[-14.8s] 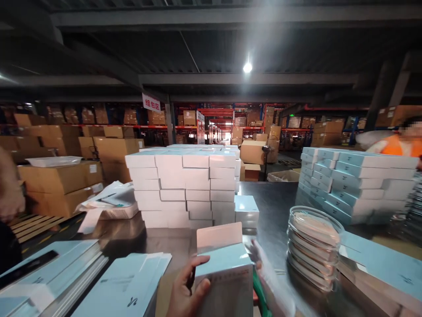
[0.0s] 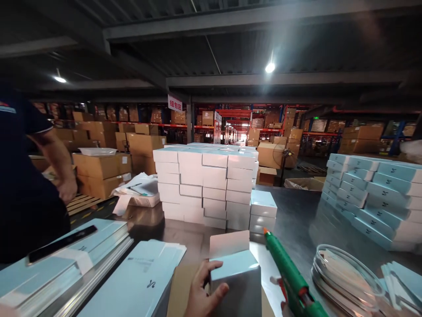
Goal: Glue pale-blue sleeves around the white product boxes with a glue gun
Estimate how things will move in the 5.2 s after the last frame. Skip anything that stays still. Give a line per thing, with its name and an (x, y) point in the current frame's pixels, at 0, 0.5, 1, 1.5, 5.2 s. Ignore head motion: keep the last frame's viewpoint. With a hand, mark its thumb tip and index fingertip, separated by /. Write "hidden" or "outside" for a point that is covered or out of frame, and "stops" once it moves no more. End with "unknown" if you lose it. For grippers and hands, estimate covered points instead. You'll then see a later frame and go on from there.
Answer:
pale-blue product box: (234, 277) (233, 284) (232, 290) (230, 295) (265, 192)
pale-blue product box: (140, 277) (140, 277) (140, 277) (140, 277) (237, 275)
left hand: (225, 284)/(220, 266) (229, 292)/(223, 273) (215, 292)/(216, 273) (217, 304)/(219, 282) (228, 275)/(221, 256)

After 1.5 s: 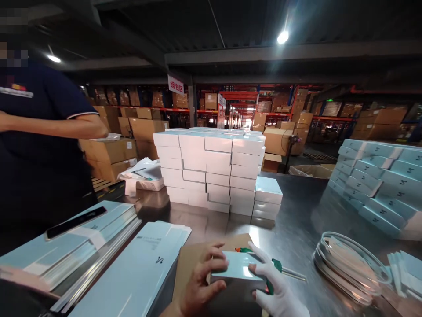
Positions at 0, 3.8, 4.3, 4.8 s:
green glue gun: (273, 267) hidden (286, 253) (288, 308)
pale-blue product box: (236, 277) (274, 179) stops
pale-blue product box: (142, 266) (243, 264) (244, 267) (255, 276)
left hand: (223, 285)/(225, 265) (234, 260)/(226, 241) (226, 258)/(220, 240) (232, 265)/(229, 249)

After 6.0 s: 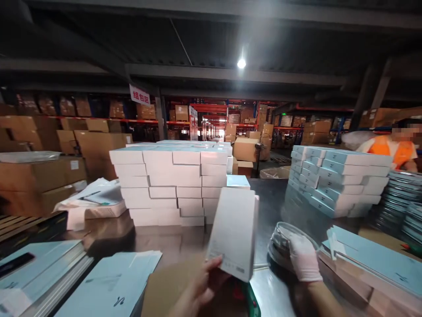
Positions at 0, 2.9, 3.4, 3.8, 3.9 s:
green glue gun: (253, 301) hidden hidden (239, 264) (236, 267)
pale-blue product box: (233, 232) (195, 273) (206, 274) (199, 278) (198, 277)
left hand: (224, 255)/(226, 251) (180, 276)/(178, 263) (196, 283)/(192, 266) (182, 274)/(183, 264) (179, 273)/(181, 263)

